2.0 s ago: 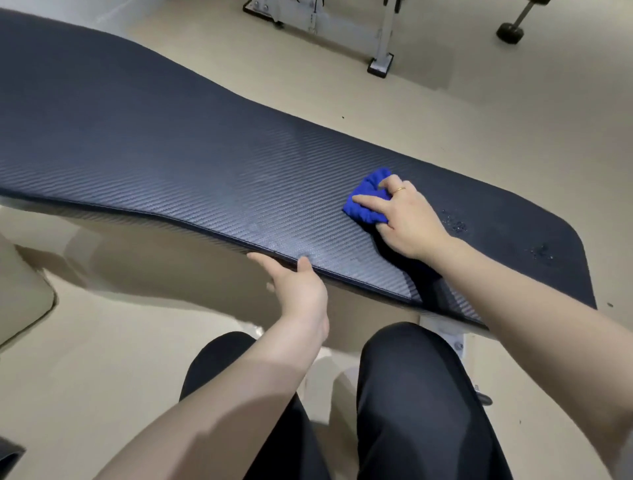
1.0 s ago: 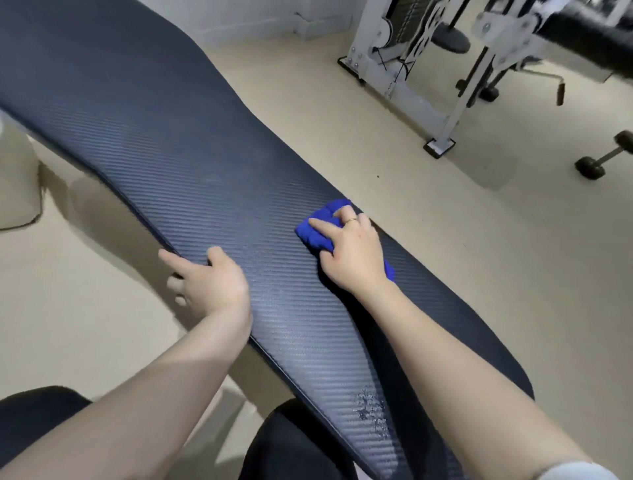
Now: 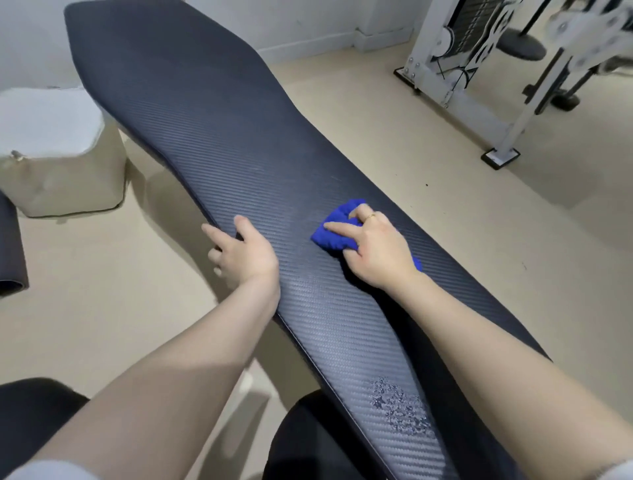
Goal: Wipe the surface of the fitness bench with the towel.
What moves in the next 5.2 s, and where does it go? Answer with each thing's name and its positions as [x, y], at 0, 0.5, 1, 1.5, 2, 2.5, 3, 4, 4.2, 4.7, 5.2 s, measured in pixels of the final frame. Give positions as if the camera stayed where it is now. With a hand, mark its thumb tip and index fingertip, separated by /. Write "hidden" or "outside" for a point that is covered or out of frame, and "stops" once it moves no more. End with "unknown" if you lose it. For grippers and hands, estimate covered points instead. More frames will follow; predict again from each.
blue towel: [342, 228] [348, 248] [405, 263] [422, 246] [354, 296] [332, 346] [345, 331] [455, 267] [413, 274] [414, 293] [465, 317]
left hand: [232, 220]/[201, 227] [234, 249]/[217, 254] [275, 269]/[240, 280] [296, 269]/[267, 250] [306, 280]/[288, 251] [276, 294]/[242, 269] [270, 298]/[238, 277] [377, 328]/[372, 308] [374, 325]/[374, 297] [370, 323]/[371, 293] [371, 320]/[367, 291]
right hand: [346, 242]/[324, 221] [348, 263]/[331, 237] [406, 280]/[392, 254] [418, 261]/[406, 237] [358, 320]/[334, 293] [349, 377]/[313, 354] [357, 358]/[326, 330] [462, 278]/[451, 252] [410, 293]/[398, 261] [426, 321]/[398, 295] [473, 346]/[443, 313]

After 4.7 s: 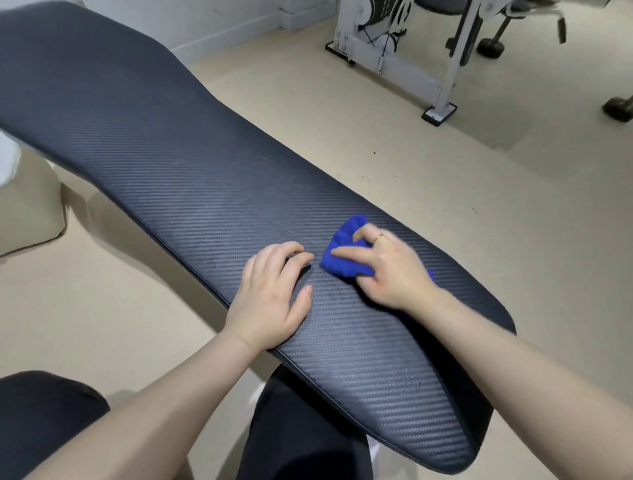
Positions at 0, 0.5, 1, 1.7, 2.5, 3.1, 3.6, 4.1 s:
blue towel: [347, 248] [396, 260] [376, 304] [426, 356] [457, 267] [314, 319] outside [496, 442]
left hand: [307, 283]/[306, 257] [306, 280]/[303, 256] [304, 284]/[302, 260] [383, 336]/[379, 308] [365, 319]/[362, 294] [317, 270]/[323, 260] [407, 468]/[420, 376] [433, 439]/[487, 343]
right hand: [361, 271]/[335, 254] [405, 283]/[379, 262] [380, 325]/[357, 298] [434, 389]/[407, 354] [452, 282]/[443, 255] [305, 357]/[294, 333] outside [505, 426]/[504, 398]

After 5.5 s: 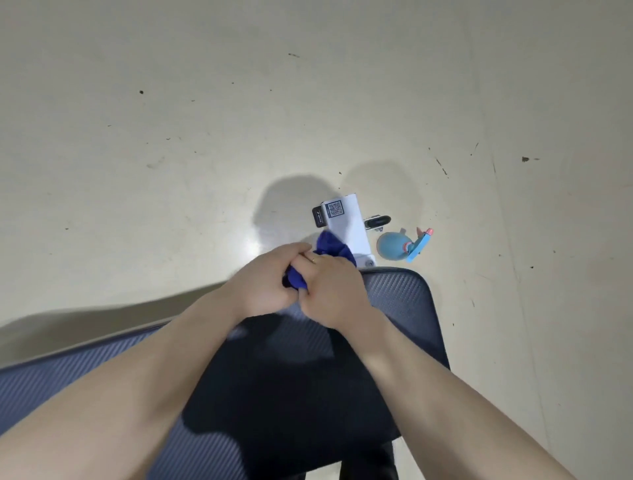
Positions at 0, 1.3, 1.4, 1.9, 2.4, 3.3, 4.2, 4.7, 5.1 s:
blue towel: [321, 257] [359, 259] [370, 255] [173, 305] [134, 318] [22, 348] outside outside outside
left hand: [295, 283]/[317, 243] [336, 262]/[348, 249] [344, 258]/[357, 247] [147, 314]/[165, 312] [100, 327]/[130, 308] outside/[15, 349] outside outside outside
right hand: [306, 288]/[300, 276] [357, 259]/[364, 255] [370, 256]/[380, 252] [165, 301]/[186, 291] [123, 318]/[144, 306] [14, 353]/[34, 352] outside outside outside

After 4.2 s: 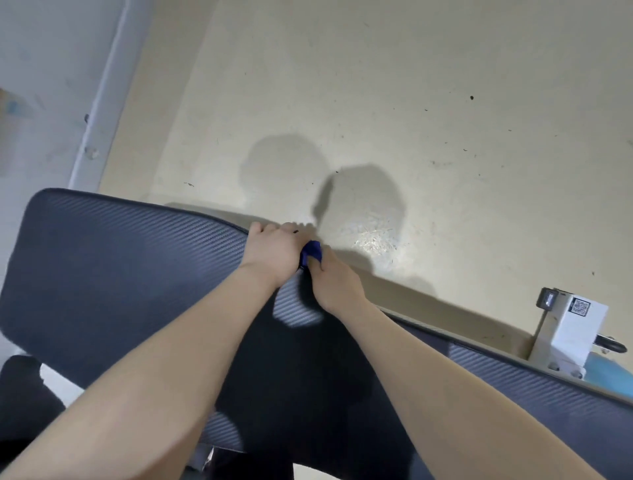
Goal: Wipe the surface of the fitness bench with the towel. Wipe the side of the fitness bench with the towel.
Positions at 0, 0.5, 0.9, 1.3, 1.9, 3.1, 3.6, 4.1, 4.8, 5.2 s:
blue towel: [312, 251] [271, 231] [225, 210] [139, 192] [27, 226] [5, 306] outside outside [42, 367] outside
left hand: [292, 245]/[301, 246] [252, 222]/[268, 218] [200, 207]/[221, 197] [110, 186]/[134, 175] [4, 249]/[27, 225] outside/[15, 309] outside outside [27, 360]/[17, 362] outside
right hand: [312, 256]/[314, 257] [270, 232]/[278, 235] [220, 211]/[233, 214] [134, 189]/[154, 183] [35, 224]/[41, 211] [1, 304]/[13, 292] outside outside/[1, 416] [63, 369]/[46, 361] [20, 363]/outside

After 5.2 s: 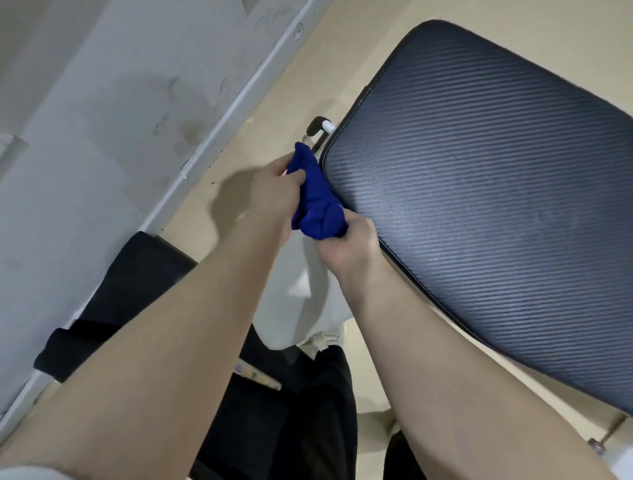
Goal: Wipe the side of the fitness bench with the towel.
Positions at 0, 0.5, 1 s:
blue towel: [315, 198] [403, 294] [440, 328]
left hand: [301, 182]/[316, 164] [381, 275]/[394, 271] [407, 310]/[417, 304]
right hand: [328, 221]/[322, 196] [415, 310]/[423, 295] [459, 352]/[461, 337]

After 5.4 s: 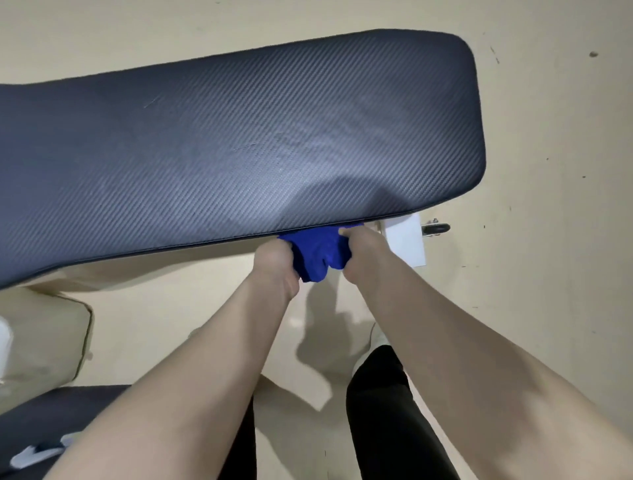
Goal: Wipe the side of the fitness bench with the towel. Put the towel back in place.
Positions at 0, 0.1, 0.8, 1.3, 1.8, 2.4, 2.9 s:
blue towel: hidden [348, 246] [498, 127] [463, 226] [43, 280] outside outside

